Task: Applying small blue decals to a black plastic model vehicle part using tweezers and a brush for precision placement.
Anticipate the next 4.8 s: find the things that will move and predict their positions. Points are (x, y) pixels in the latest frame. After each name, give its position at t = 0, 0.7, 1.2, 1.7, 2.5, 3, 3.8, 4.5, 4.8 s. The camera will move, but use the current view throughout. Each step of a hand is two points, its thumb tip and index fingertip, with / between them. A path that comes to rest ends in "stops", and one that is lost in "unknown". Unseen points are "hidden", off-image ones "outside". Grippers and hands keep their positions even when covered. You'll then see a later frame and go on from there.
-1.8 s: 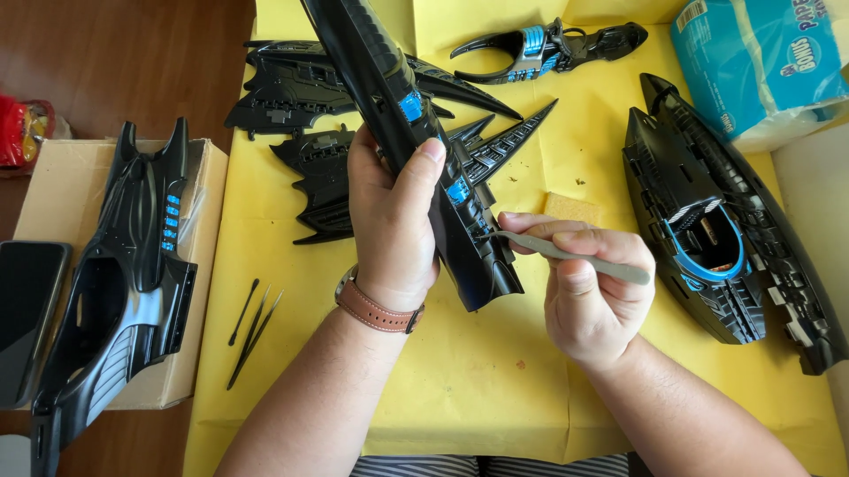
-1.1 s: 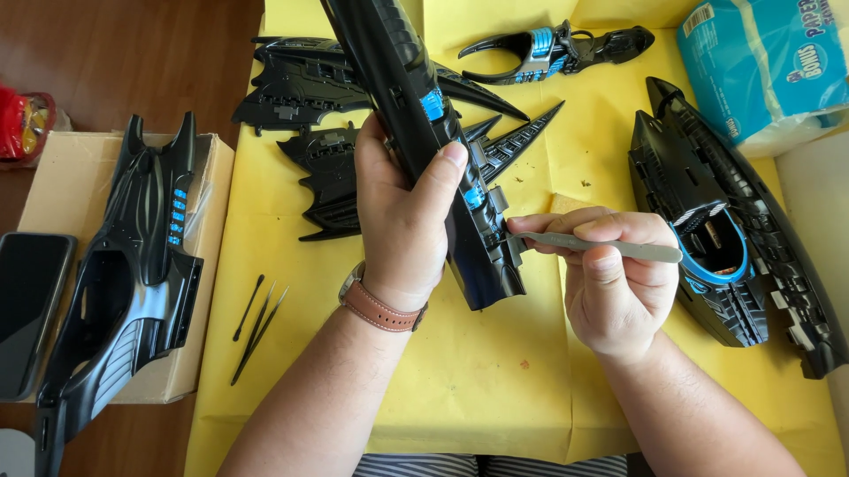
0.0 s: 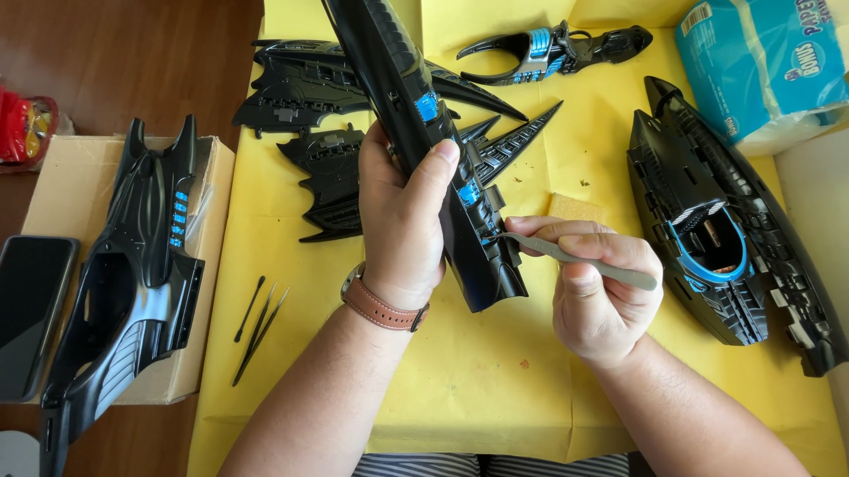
long black model vehicle part with blue decals: (424, 139) (428, 138) (428, 138) (432, 139) (442, 132) (453, 136) (469, 141) (454, 133) (449, 131)
curved silver tweezers: (578, 260) (579, 259) (576, 263) (580, 262) (558, 273) (546, 279) (564, 267) (607, 218) (604, 190)
left hand: (444, 147)/(419, 116) (445, 148)/(425, 120) (445, 146)/(428, 121) (448, 146)/(433, 125) (498, 167)/(439, 114) (512, 177)/(439, 108) (522, 187)/(463, 121) (476, 162)/(452, 111) (465, 160)/(448, 115)
right hand: (577, 267)/(570, 249) (582, 266)/(573, 246) (575, 276)/(565, 251) (581, 269)/(565, 250) (527, 247)/(523, 239) (516, 253)/(517, 248) (553, 240)/(553, 252) (660, 173)/(590, 191) (653, 177)/(625, 177)

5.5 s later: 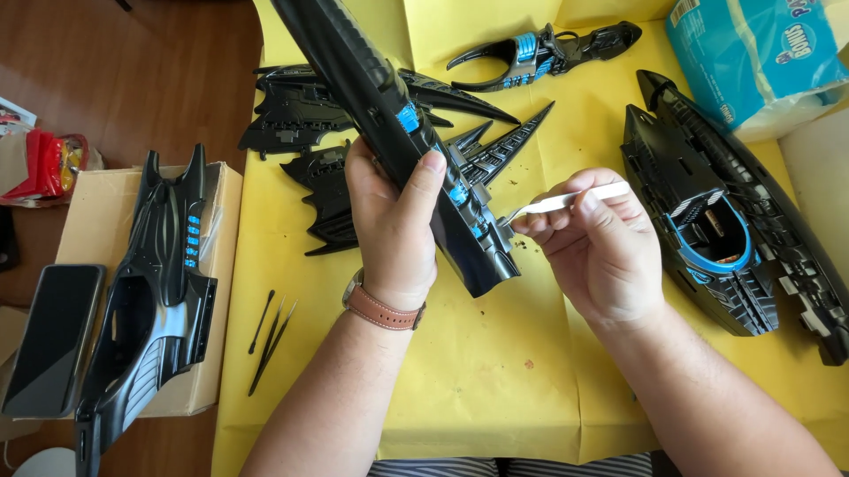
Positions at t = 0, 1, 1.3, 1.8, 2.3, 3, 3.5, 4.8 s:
long black model vehicle part with blue decals: (403, 135) (391, 142) (391, 146) (391, 151) (395, 151) (392, 151) (395, 152) (400, 151)
left hand: (430, 158)/(400, 131) (433, 163)/(383, 136) (432, 161)/(384, 136) (438, 165)/(382, 134) (442, 163)/(389, 136) (435, 164)/(382, 134) (432, 162)/(388, 140) (432, 162)/(392, 141)
right hand: (583, 200)/(571, 194) (579, 208)/(567, 201) (580, 209)/(567, 203) (577, 212)/(569, 207) (571, 204)/(557, 203) (575, 214)/(559, 210) (574, 215)/(564, 209) (578, 216)/(567, 210)

